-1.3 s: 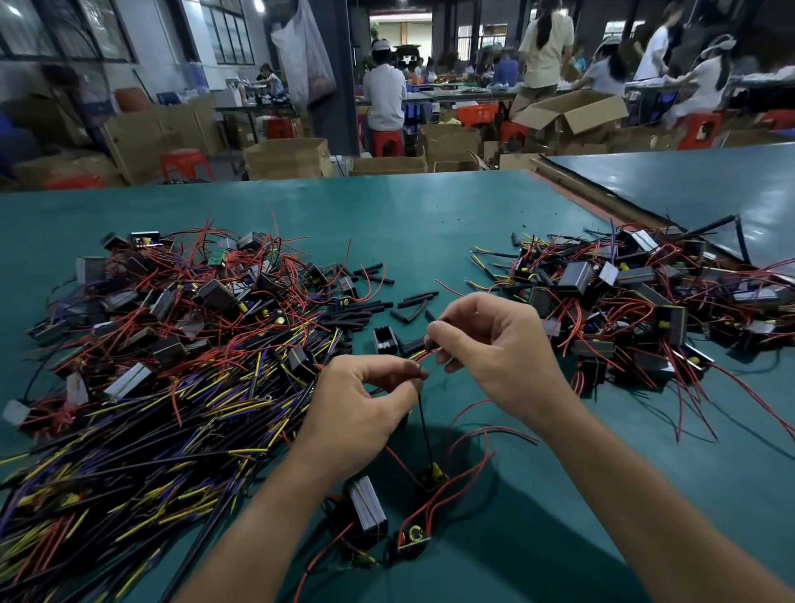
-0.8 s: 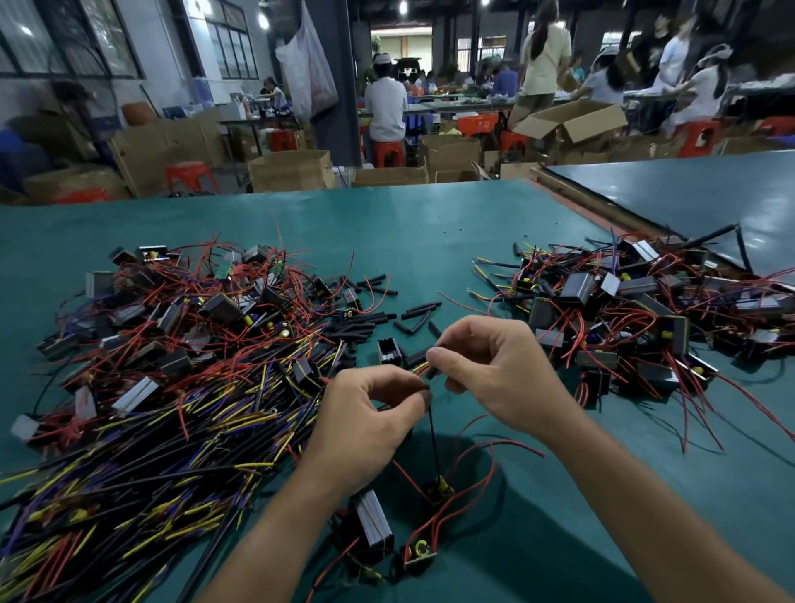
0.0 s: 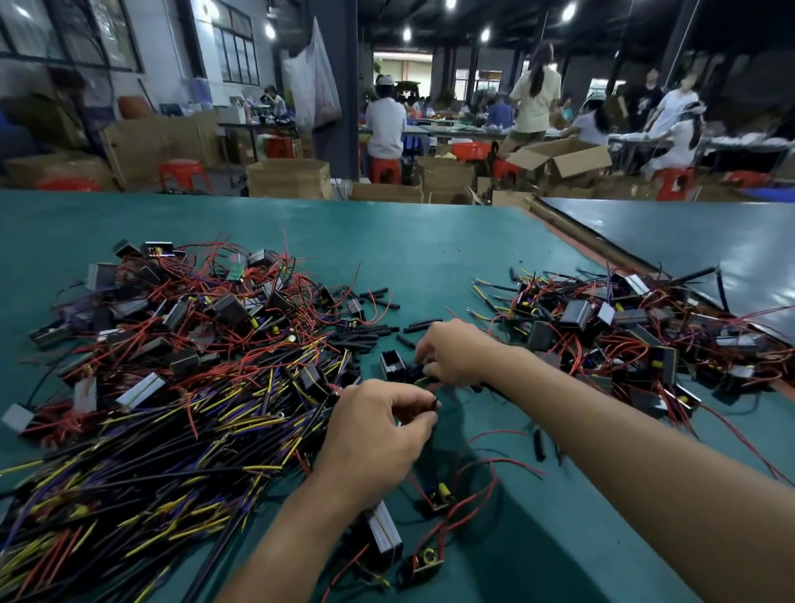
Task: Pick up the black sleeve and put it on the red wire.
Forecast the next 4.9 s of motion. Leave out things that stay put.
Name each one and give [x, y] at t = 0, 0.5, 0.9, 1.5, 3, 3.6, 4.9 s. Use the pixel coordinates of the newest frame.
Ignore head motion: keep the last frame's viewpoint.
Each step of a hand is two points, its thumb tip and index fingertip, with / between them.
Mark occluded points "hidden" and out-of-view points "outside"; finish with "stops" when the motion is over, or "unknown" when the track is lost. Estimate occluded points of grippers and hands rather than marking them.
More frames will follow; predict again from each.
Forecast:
black sleeve tube: hidden [459, 354] [457, 354] [453, 354] [464, 350] [450, 361] [437, 387]
red and black module wires: [431, 413] [428, 404] [429, 404] [428, 403] [428, 400] [429, 401] [432, 430]
left hand: [436, 412]/[439, 404] [433, 399]/[433, 387] [430, 401]/[435, 387] [432, 403]/[437, 390] [430, 401]/[436, 387] [429, 399]/[437, 386] [442, 427]/[428, 387]
right hand: [427, 367]/[414, 361] [448, 347]/[449, 345] [452, 347]/[455, 347] [449, 348]/[451, 346] [459, 342]/[462, 345] [448, 351]/[451, 353] [428, 389]/[430, 377]

